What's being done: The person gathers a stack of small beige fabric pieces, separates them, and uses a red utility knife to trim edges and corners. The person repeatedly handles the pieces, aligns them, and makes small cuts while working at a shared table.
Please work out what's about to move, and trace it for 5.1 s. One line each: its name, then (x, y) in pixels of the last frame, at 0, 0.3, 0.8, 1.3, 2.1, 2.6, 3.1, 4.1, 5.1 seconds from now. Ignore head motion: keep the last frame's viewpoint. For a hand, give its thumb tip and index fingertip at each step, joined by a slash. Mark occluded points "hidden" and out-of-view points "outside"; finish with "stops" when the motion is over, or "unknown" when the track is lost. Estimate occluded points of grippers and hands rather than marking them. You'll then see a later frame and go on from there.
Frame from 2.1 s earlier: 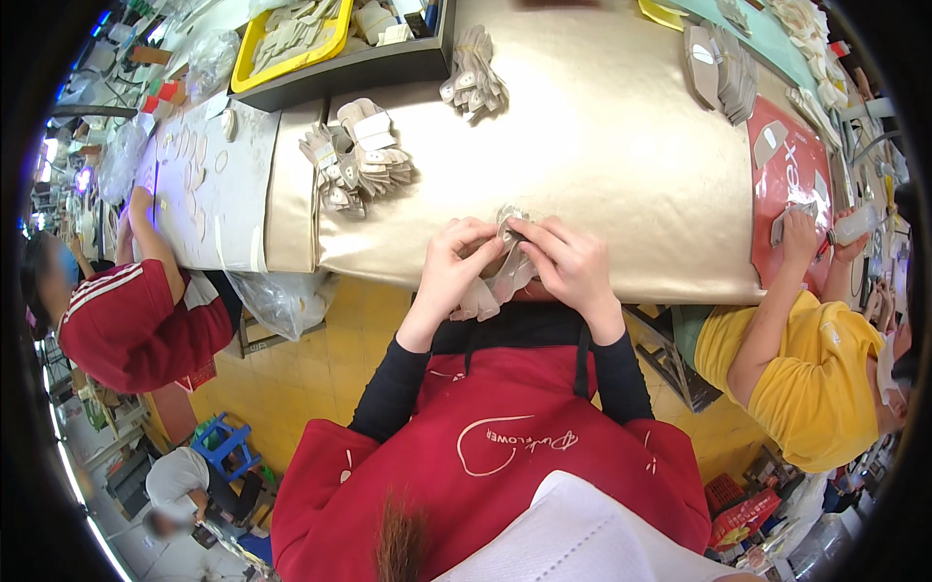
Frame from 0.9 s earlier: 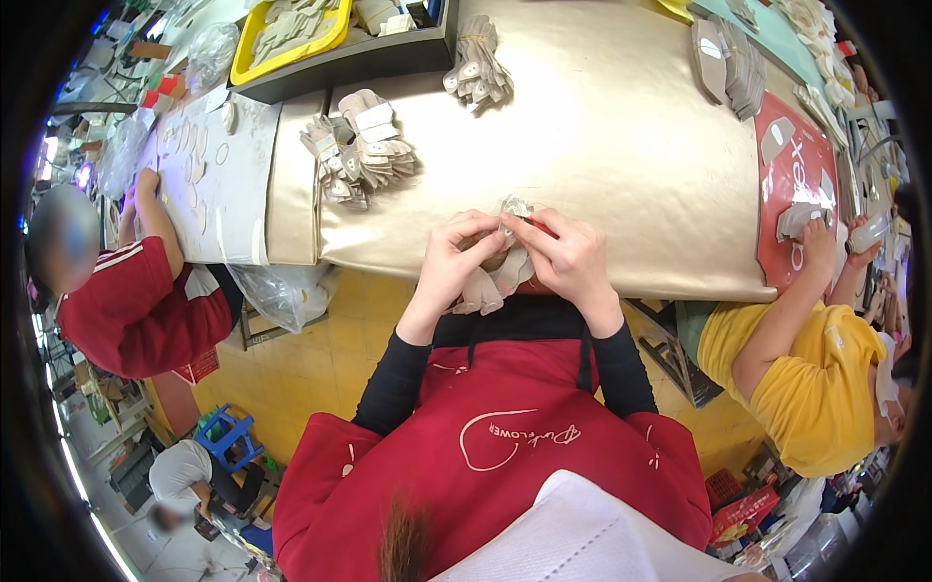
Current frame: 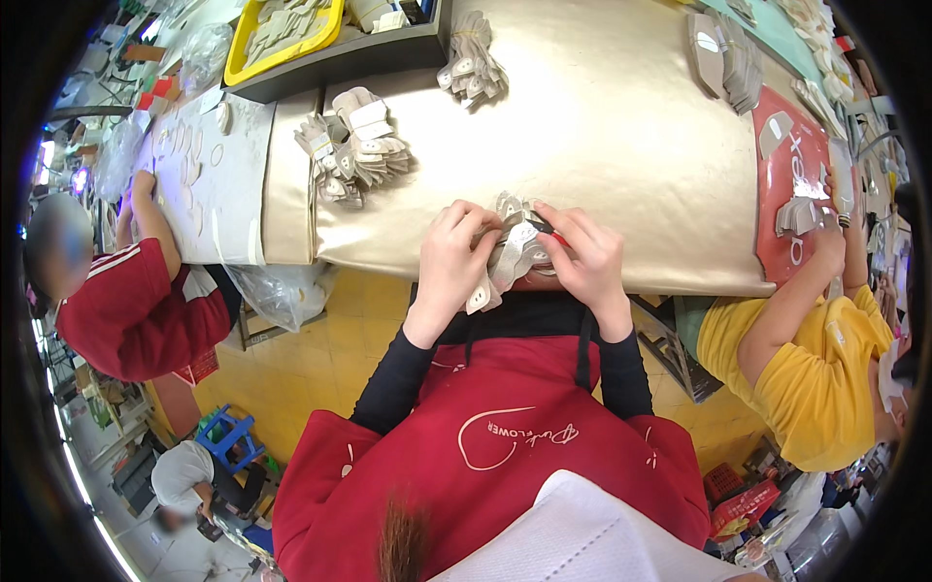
red-handled thread snips: (550, 231) (529, 229) (539, 230) (537, 232) (555, 221) (562, 221) (542, 241) (571, 230) (549, 240)
left hand: (495, 231)/(492, 217) (497, 226)/(497, 215) (494, 235)/(495, 232) (492, 239)/(494, 238) (491, 244)/(492, 246) (487, 243)/(484, 246) (488, 230)/(490, 212) (513, 231)/(517, 207) (504, 242)/(517, 212)
right hand: (544, 235)/(537, 206) (529, 236)/(519, 211) (528, 232)/(528, 216) (531, 238)/(530, 223) (540, 227)/(540, 209) (542, 228)/(543, 195) (522, 251)/(527, 220) (550, 236)/(549, 203) (544, 241)/(533, 210)

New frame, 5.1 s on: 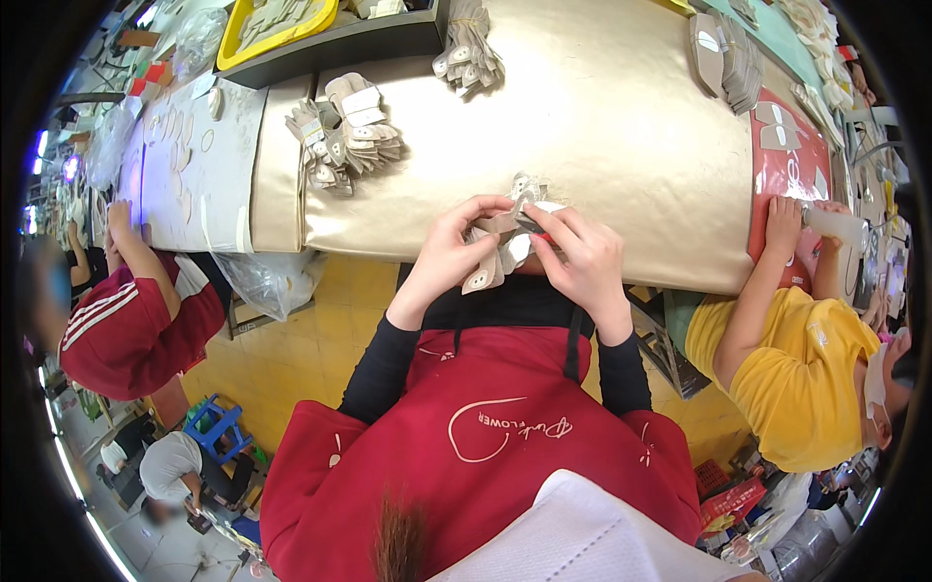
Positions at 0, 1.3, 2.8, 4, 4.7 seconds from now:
red-handled thread snips: (542, 236) (550, 225) (551, 251) (534, 279) (547, 260)
left hand: (496, 237)/(510, 207) (505, 229)/(512, 220) (500, 224)/(502, 237) (495, 220)/(493, 199) (491, 221)/(494, 218)
right hand: (537, 236)/(527, 206) (555, 235)/(542, 208) (560, 249)/(545, 229) (534, 279)/(521, 255) (532, 262)/(537, 233)

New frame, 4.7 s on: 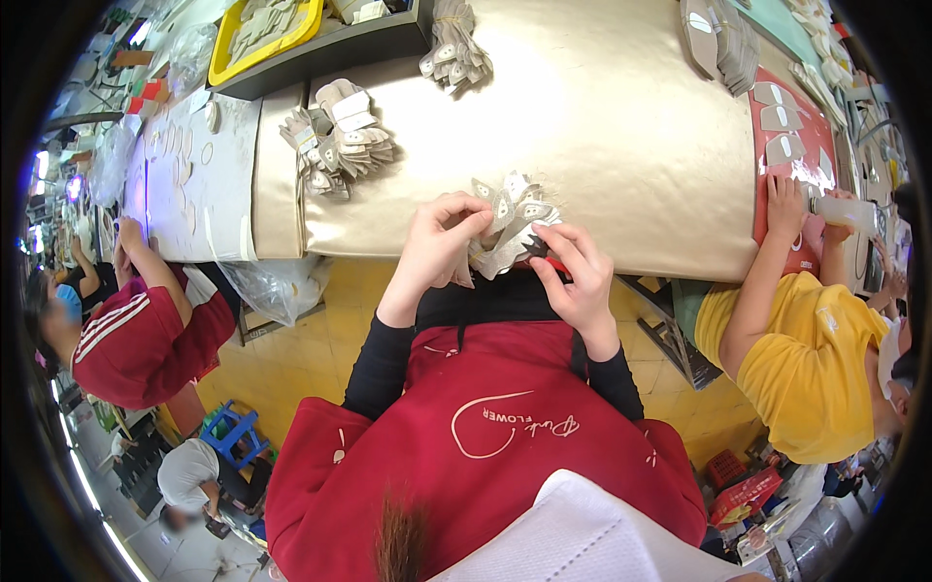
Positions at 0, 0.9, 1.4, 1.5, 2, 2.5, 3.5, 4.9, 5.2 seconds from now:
red-handled thread snips: (545, 255) (539, 250) (523, 263) (519, 260) (519, 254) (527, 253) (543, 251) (527, 263) (530, 262)
left hand: (488, 218)/(491, 215) (485, 251)/(489, 250) (490, 249)/(494, 248) (489, 247)/(495, 246) (491, 244)/(497, 243) (490, 250)/(499, 245) (487, 243)/(482, 213) (496, 225)/(498, 200) (495, 214)/(490, 212)
right hand: (531, 257)/(533, 227) (528, 257)/(529, 241) (526, 269)/(518, 252) (523, 268)/(512, 248) (522, 261)/(509, 238) (526, 258)/(513, 247) (528, 253)/(527, 224) (518, 269)/(516, 240) (519, 267)/(516, 237)

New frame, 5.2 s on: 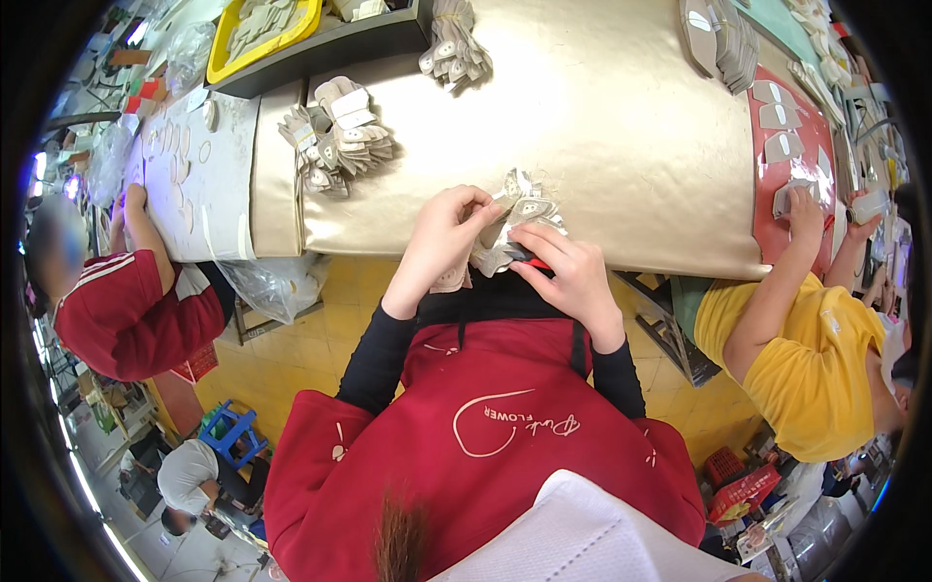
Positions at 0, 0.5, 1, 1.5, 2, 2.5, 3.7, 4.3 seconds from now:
red-handled thread snips: (530, 259) (540, 230) (532, 233) (531, 260) (529, 285) (532, 280) (544, 236) (552, 241)
left hand: (494, 211)/(489, 209) (498, 222)/(501, 221) (501, 228)/(503, 227) (493, 213)/(493, 234) (500, 216)/(492, 199) (486, 205)/(485, 200) (498, 230)/(501, 224) (495, 232)/(501, 227)
right hand: (519, 264)/(515, 234) (537, 237)/(531, 208) (533, 233)/(518, 207) (543, 252)/(529, 224) (522, 294)/(500, 248) (522, 287)/(502, 246) (537, 240)/(540, 226) (542, 239)/(544, 225)

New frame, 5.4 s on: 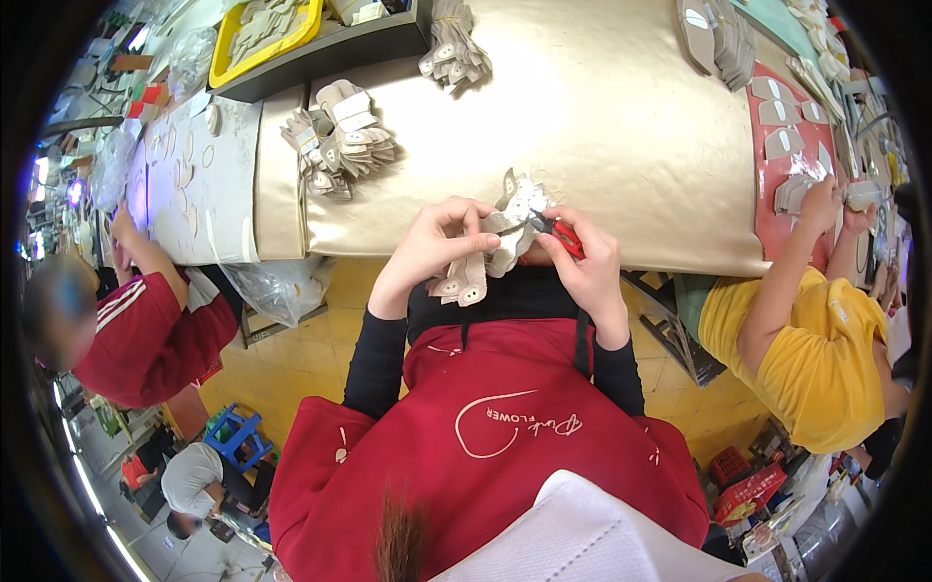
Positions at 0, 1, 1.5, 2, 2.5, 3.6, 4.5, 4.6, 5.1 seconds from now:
bundle of beige fabric straps: (507, 237) (508, 243) (508, 239) (508, 239) (508, 237) (500, 208) (509, 215) stops
red-handled thread snips: (561, 234) hidden hidden hidden hidden (526, 301) (557, 250) (573, 226) (537, 212)
left hand: (493, 241)/(490, 227) (505, 234)/(509, 214) (505, 232)/(504, 215) (498, 233)/(499, 228) (496, 231)/(495, 226) (462, 221)/(486, 169) (487, 198)/(496, 182) (494, 199)/(502, 185) (505, 213)/(508, 204)
right hand: (543, 233)/(549, 213) (532, 234)/(520, 204) (530, 231)/(522, 201) (530, 232)/(516, 204) (534, 233)/(518, 213) (502, 307)/(504, 241) (524, 244)/(540, 203) (548, 224)/(560, 188) (539, 220)/(530, 193)

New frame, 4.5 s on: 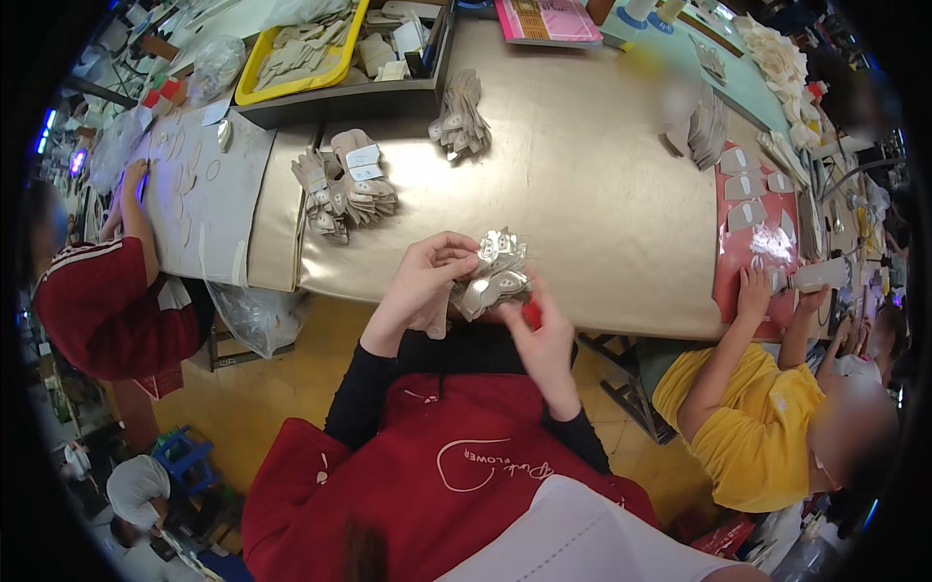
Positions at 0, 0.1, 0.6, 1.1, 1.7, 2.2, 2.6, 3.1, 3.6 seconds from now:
red-handled thread snips: (532, 311) (548, 290) (517, 276) (513, 278) (512, 278) (511, 281) (509, 280) (517, 287) hidden
left hand: (472, 259)/(482, 245) (479, 261)/(487, 249) (488, 274)/(491, 267) (487, 278)/(490, 272) stops
right hand: (502, 304)/(519, 268) (526, 287)/(539, 256) (517, 283)/(512, 258) (513, 285)/(509, 259) (511, 286)/(508, 261) (511, 288)/(506, 264) (509, 286)/(507, 262) (511, 288)/(509, 269) (512, 292)/(500, 275)

